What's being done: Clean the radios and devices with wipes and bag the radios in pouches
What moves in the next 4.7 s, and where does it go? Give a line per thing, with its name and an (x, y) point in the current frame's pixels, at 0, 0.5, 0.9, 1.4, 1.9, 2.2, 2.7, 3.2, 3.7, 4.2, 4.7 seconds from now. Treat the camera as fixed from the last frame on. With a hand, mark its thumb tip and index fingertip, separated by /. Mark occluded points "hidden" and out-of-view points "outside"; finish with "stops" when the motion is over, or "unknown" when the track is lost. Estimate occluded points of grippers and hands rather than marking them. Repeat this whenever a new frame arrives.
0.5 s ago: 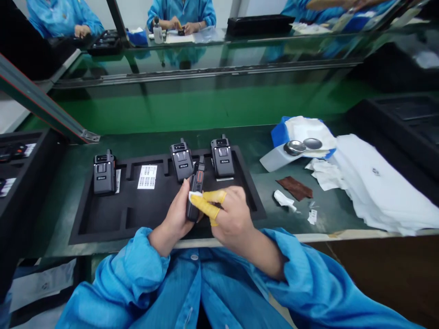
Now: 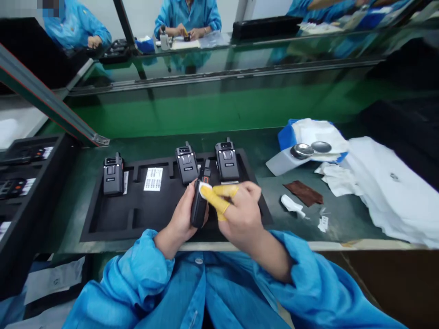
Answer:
black two-way radio: (200, 199) (151, 161) (153, 165) stops
small white wipe: (204, 188) (241, 189) (235, 205) (240, 199) (354, 192) (383, 192) (392, 182) (227, 194) (224, 198) (228, 201) (229, 200)
left hand: (195, 179)/(206, 188) (159, 161)/(142, 153) (159, 168)/(141, 158) (177, 165)/(162, 150) (207, 201)/(204, 185) (205, 207)/(208, 194) unknown
right hand: (224, 204)/(199, 193) (256, 198)/(238, 190) (249, 206)/(231, 202) (251, 204)/(235, 199) (357, 197)/(347, 186) (394, 198)/(383, 187) (398, 182)/(397, 174) (234, 195)/(228, 180) (229, 203)/(226, 204) (242, 197)/(242, 199) (249, 195)/(246, 192)

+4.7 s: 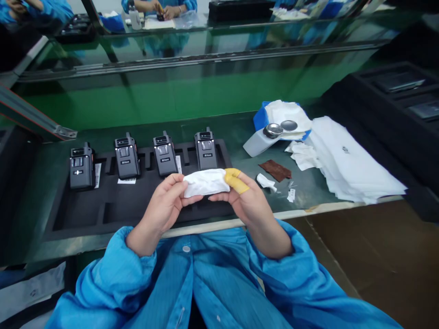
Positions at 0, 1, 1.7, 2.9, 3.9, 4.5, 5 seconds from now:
black two-way radio: (82, 168) (82, 168) (82, 168) (82, 168) (82, 168) (88, 162) (117, 191)
small white wipe: (205, 182) (197, 188) (203, 188) (323, 149) (271, 129) (242, 130) (164, 160)
left hand: (190, 179)/(185, 181) (198, 179)/(190, 185) (196, 179)/(186, 175) (185, 183)/(180, 176) (145, 184)/(139, 177) (98, 166)/(74, 157) (126, 206)/(120, 178)
right hand: (223, 175)/(221, 173) (202, 186)/(205, 189) (212, 180)/(211, 181) (331, 149)/(328, 136) (282, 132)/(271, 132) (248, 139)/(245, 144) (177, 164)/(162, 163)

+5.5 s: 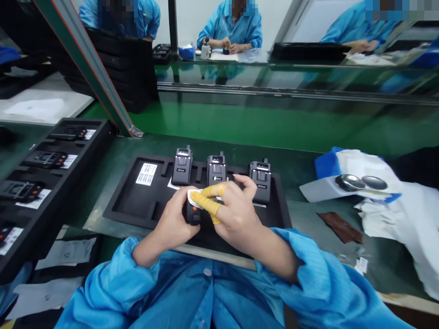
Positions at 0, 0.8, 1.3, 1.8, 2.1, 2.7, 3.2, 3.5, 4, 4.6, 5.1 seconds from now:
black two-way radio: (193, 210) (195, 213) (196, 211) (162, 173) (153, 160) (150, 165) stops
black two-way radio: (182, 167) (182, 167) (182, 167) (182, 167) (182, 167) (185, 161) (210, 205) (211, 204) (208, 202) (206, 200) (210, 203)
small white wipe: (193, 196) (198, 201) (214, 211) (240, 210) (241, 209) (242, 209) (248, 203) (213, 191) (222, 201) (219, 194) (214, 192)
left hand: (191, 220)/(199, 194) (192, 221)/(203, 197) (192, 221)/(204, 196) (175, 188)/(165, 163) (160, 160)/(144, 154) (194, 166)/(175, 141) (207, 214)/(218, 190) (208, 213)/(219, 189) (205, 213)/(218, 188) (201, 212)/(214, 189) (204, 211)/(217, 190)
right hand: (215, 201)/(192, 197) (222, 202)/(196, 198) (234, 210)/(210, 207) (253, 215)/(242, 216) (255, 216)/(241, 213) (257, 215)/(241, 208) (258, 208)/(244, 201) (236, 202)/(212, 194) (239, 200)/(219, 198) (242, 202)/(222, 199) (234, 201)/(215, 201)

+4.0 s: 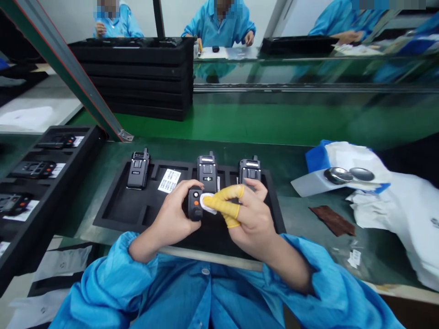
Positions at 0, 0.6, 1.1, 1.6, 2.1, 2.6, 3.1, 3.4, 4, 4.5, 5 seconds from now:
black two-way radio: (195, 204) (193, 203) (197, 206) (193, 205) (194, 204) (185, 190) (174, 169) stops
black two-way radio: (207, 173) (207, 173) (207, 173) (207, 173) (207, 173) (207, 173) (207, 173) (211, 174) (223, 207) (224, 215) (226, 216)
small white wipe: (207, 203) (206, 196) (201, 193) (196, 194) (230, 201) (254, 209) (255, 209) (255, 209) (248, 198) (236, 210) (234, 205)
left hand: (193, 215)/(204, 189) (190, 214)/(201, 190) (193, 213)/(204, 192) (194, 213)/(203, 191) (191, 214)/(202, 190) (193, 201)/(189, 170) (189, 161)/(174, 147) (221, 171)/(203, 143) (220, 220)/(233, 192) (217, 227)/(235, 200) (218, 226)/(235, 203)
right hand: (225, 200)/(204, 200) (229, 202)/(210, 201) (220, 202)/(202, 203) (218, 199)/(197, 198) (250, 209)/(230, 206) (271, 218)/(259, 219) (274, 219)/(259, 218) (272, 219)/(259, 218) (265, 202)/(248, 194) (260, 218)/(233, 208) (259, 214)/(234, 212)

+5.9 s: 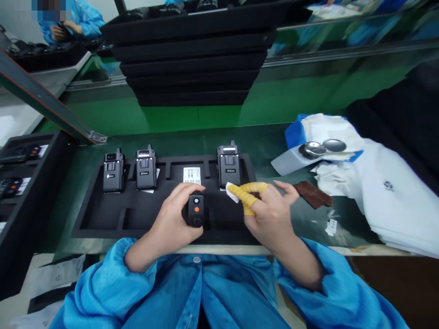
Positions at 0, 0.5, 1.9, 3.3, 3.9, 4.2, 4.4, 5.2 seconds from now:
black two-way radio: (196, 209) (188, 172) (186, 168) stops
black two-way radio: (228, 165) (228, 165) (227, 198) (239, 211) (241, 215) (237, 211) (235, 212) (237, 187)
small white wipe: (232, 192) (247, 195) (265, 190) (250, 199) (257, 208) (264, 200) (248, 198) (297, 179)
left hand: (193, 220)/(206, 194) (195, 159)/(181, 148) (235, 215)/(242, 182) (240, 221)/(252, 195) (242, 223)/(251, 197) (240, 219)/(247, 195) (239, 220)/(248, 197) (246, 198)/(240, 165)
right hand: (252, 200)/(232, 197) (262, 206)/(246, 201) (283, 199)/(264, 192) (276, 209)/(243, 199) (285, 223)/(252, 220) (289, 210)/(259, 202) (273, 210)/(241, 205) (321, 191)/(294, 178)

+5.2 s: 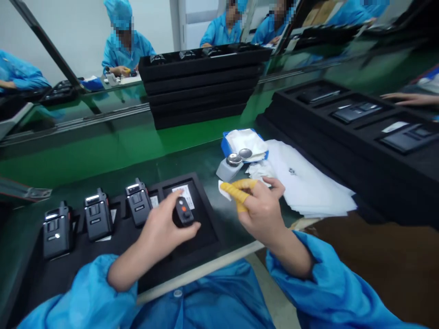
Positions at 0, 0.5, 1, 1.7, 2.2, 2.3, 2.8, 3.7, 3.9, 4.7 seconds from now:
black two-way radio: (182, 210) (179, 197) (176, 191) stops
small white wipe: (224, 189) (203, 179) (186, 172) (175, 178) (179, 173) (171, 178) (171, 180) (190, 183) (177, 200) (229, 165)
left hand: (192, 217)/(183, 189) (187, 187)/(170, 171) (205, 247)/(188, 214) (194, 236)/(189, 215) (193, 236)/(189, 214) (194, 237)/(190, 215) (193, 237)/(189, 214) (192, 237)/(190, 217) stops

